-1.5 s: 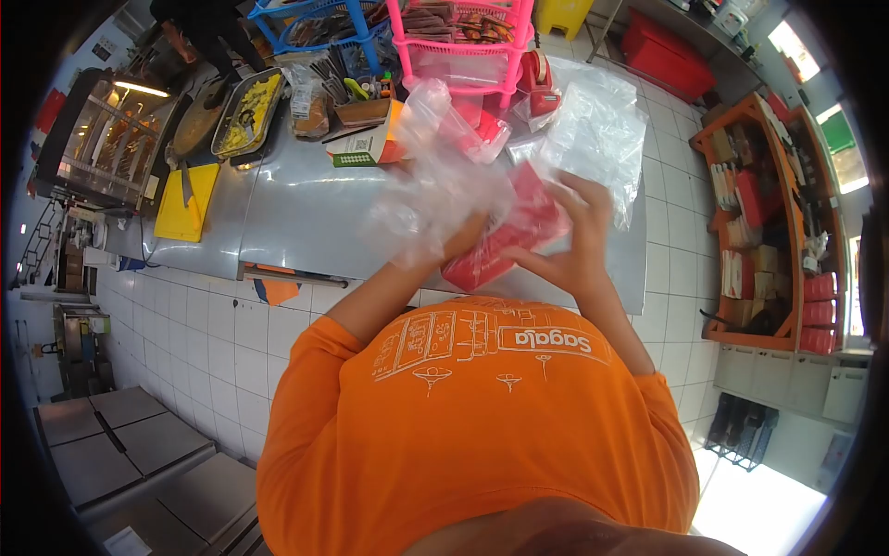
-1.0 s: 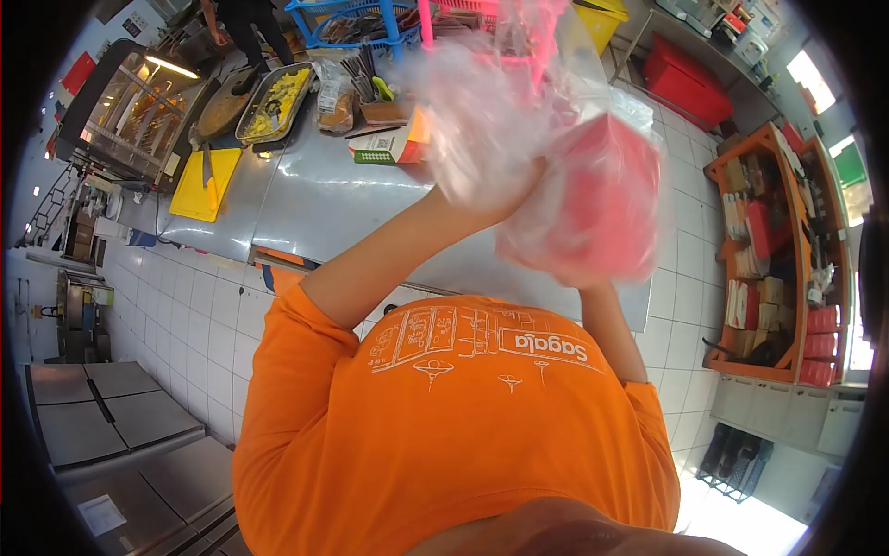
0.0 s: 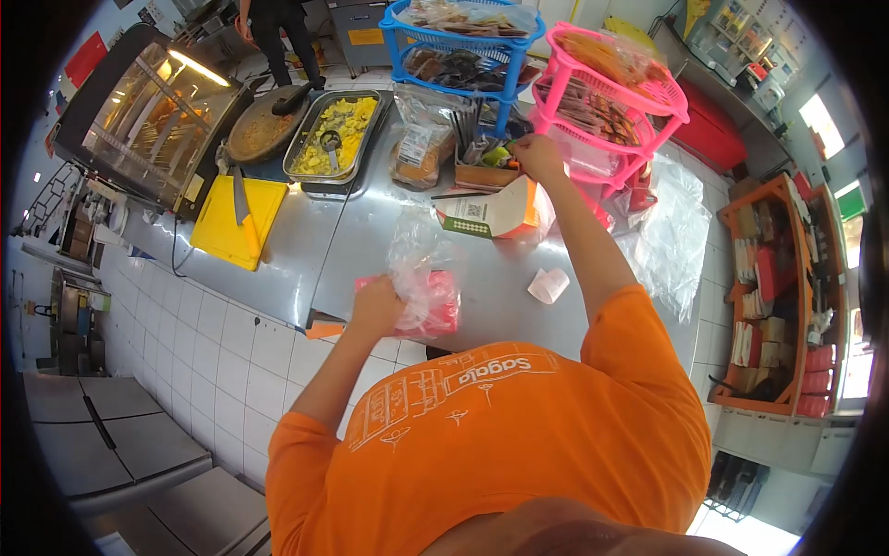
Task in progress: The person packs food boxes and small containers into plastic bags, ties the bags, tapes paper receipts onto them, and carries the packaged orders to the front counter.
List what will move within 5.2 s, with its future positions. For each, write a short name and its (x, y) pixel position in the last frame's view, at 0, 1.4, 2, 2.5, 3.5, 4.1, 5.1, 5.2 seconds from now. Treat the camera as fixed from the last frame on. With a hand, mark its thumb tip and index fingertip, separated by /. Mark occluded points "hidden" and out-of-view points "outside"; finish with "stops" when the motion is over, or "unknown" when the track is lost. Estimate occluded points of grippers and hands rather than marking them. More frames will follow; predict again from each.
clear plastic bag with red food box: (417, 296) (417, 292) (407, 281) (399, 284) (406, 283) (408, 281) (394, 284) (392, 285)
left hand: (404, 297)/(395, 286) (391, 284)/(399, 278) (396, 269)/(401, 264) (399, 269)/(393, 272) stops
right hand: (511, 146)/(517, 147) (430, 277)/(427, 277) (423, 273)/(425, 270) (415, 278)/(420, 271) (427, 266)/(428, 267) (415, 266)/(416, 268) (400, 292)/(400, 284) (402, 287)/(398, 279)

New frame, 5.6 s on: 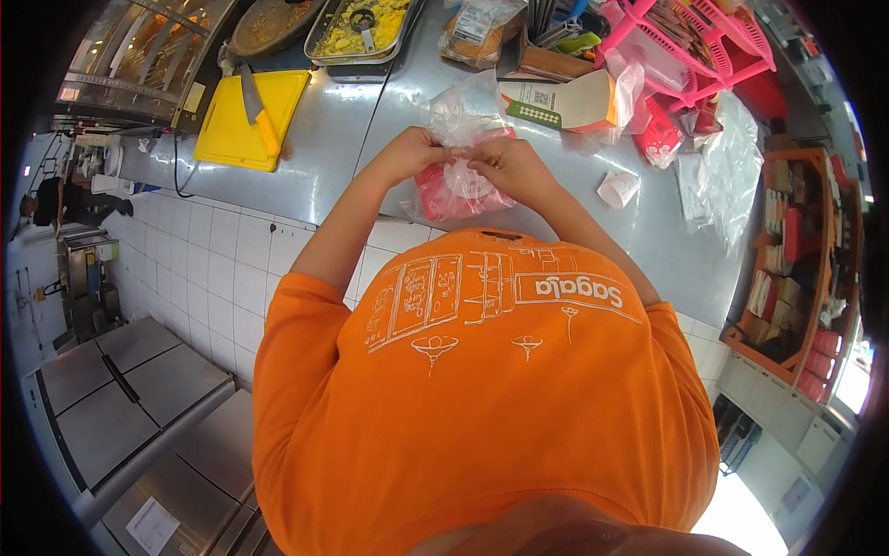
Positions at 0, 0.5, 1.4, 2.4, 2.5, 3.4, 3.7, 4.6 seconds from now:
clear plastic bag with red food box: (458, 175) (460, 176) (458, 176) (456, 178) (456, 178) (463, 179) (474, 177) (549, 193)
white paper receipt: (618, 188) (618, 188) (618, 188) (618, 188) (618, 188) (618, 188) (618, 188) (676, 229)
left hand: (463, 155)/(457, 158) (461, 153)/(452, 161) (461, 154)/(452, 161) (461, 154)/(452, 165) (459, 153)/(456, 164) (459, 139)/(456, 149) (463, 142)/(460, 155) (565, 151)/(560, 147)
right hand: (477, 167)/(470, 158) (476, 168)/(480, 156) (475, 170)/(477, 157) (463, 168)/(470, 158) (461, 172)/(469, 159) (476, 184)/(469, 180) (474, 200)/(471, 192) (696, 213)/(691, 195)

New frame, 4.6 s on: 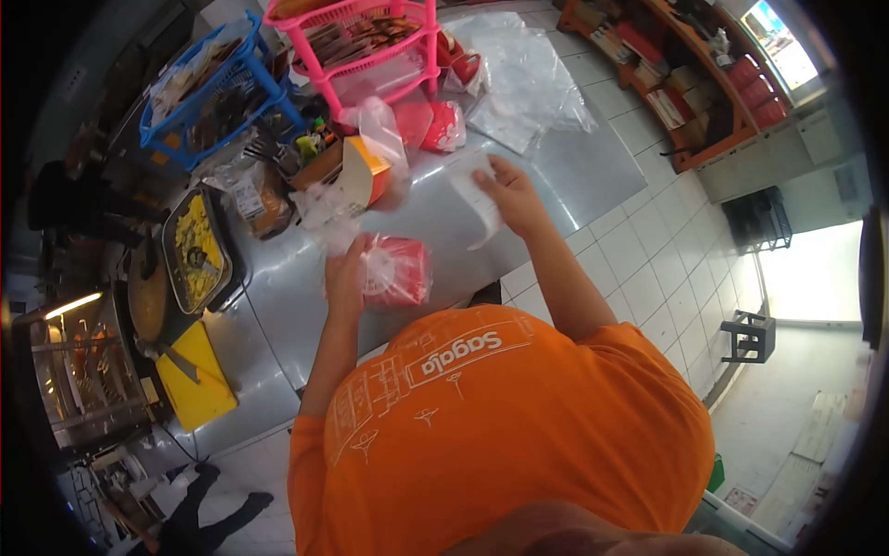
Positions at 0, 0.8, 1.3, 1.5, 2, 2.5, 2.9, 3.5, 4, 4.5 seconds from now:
clear plastic bag with red food box: (389, 267) (382, 289) (388, 291) (396, 285) (383, 277) stops
white paper receipt: (476, 199) (382, 266) (374, 268) (374, 261) stops
left hand: (358, 238)/(360, 234) (346, 268)/(338, 247) (367, 278)/(341, 246) (384, 266)/(347, 247) (402, 264)/(356, 241) (403, 260)/(360, 237) (404, 260)/(361, 234) unknown
right hand: (478, 168)/(467, 156) (376, 256)/(371, 237) (358, 259)/(347, 236) (370, 256)/(370, 230) (483, 115)/(484, 117) (456, 47)/(463, 58) (476, 67)/(476, 75) (465, 98)/(457, 99) (421, 258)/(429, 262) (420, 261)/(430, 260)

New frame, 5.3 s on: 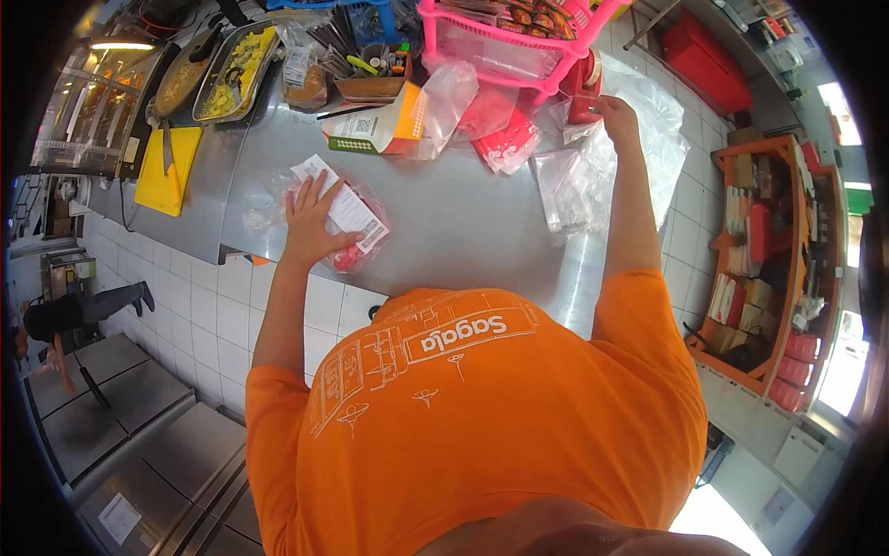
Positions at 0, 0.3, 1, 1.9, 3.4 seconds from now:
clear plastic bag with red food box: (342, 227) (342, 227) (342, 227) (342, 227) (390, 293)
white paper receipt: (344, 206) (345, 205) (340, 204) (332, 197) (425, 277)
left hand: (357, 240)/(341, 183) (358, 239)/(341, 181) (358, 239)/(339, 183) (351, 240)/(329, 185) (393, 294)/(388, 278)
right hand: (598, 96)/(598, 100) (595, 89)/(594, 99) (535, 140)/(530, 137) (302, 166)/(308, 159) (572, 453)/(571, 451)

